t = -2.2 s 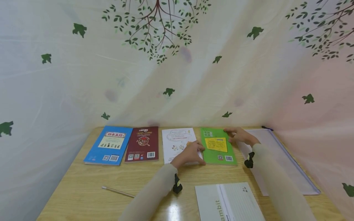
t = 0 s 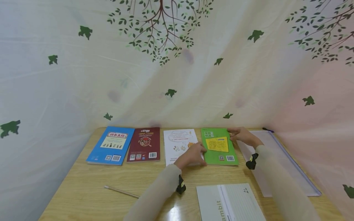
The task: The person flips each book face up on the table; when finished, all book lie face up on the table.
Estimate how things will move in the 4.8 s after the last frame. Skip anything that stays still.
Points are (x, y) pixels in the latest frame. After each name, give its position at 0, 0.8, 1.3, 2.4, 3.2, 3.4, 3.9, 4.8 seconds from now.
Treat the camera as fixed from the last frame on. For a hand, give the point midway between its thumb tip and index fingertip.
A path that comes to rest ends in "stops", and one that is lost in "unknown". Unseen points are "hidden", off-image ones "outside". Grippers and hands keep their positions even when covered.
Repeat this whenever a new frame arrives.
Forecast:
green book: (218, 146) (220, 144) (220, 143) (219, 141) (219, 140) (219, 140) (218, 139) (216, 138)
right hand: (229, 133) (232, 131) (231, 130) (230, 126) (228, 124) (227, 123) (225, 123) (222, 122)

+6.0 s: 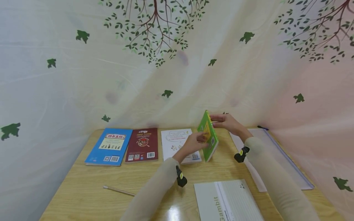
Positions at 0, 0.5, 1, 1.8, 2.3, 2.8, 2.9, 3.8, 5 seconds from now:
green book: (208, 136) (206, 136) (204, 136) (201, 136) (199, 136) (196, 136) (196, 136) (194, 137) (193, 139)
left hand: (209, 139) (208, 130) (206, 126) (203, 125) (199, 126) (196, 127) (196, 127) (190, 129) (187, 132)
right hand: (211, 120) (208, 122) (206, 124) (203, 128) (200, 130) (197, 133) (196, 133) (196, 139) (197, 140)

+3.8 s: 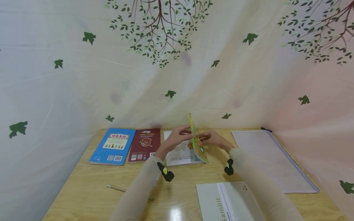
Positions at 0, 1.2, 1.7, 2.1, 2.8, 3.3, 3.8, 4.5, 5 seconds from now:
green book: (197, 138) (196, 140) (195, 141) (195, 141) (196, 142) (197, 142) (199, 142) (205, 143) (208, 143)
left hand: (193, 130) (190, 132) (187, 134) (186, 135) (186, 137) (187, 138) (189, 139) (194, 141) (197, 142)
right hand: (199, 140) (200, 141) (200, 142) (201, 143) (202, 143) (205, 144) (207, 143) (213, 143) (217, 143)

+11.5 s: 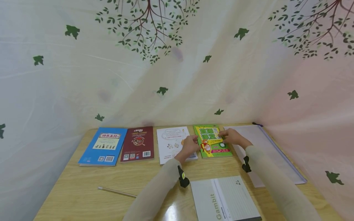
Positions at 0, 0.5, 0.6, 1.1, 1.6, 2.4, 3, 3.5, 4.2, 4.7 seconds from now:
left hand: (200, 143) (200, 143) (200, 143) (195, 141) (182, 141) (164, 140) (161, 142) (160, 143) (161, 146) (161, 150)
right hand: (221, 139) (221, 139) (220, 139) (218, 136) (211, 133) (195, 133) (190, 136) (189, 138) (188, 137) (186, 134)

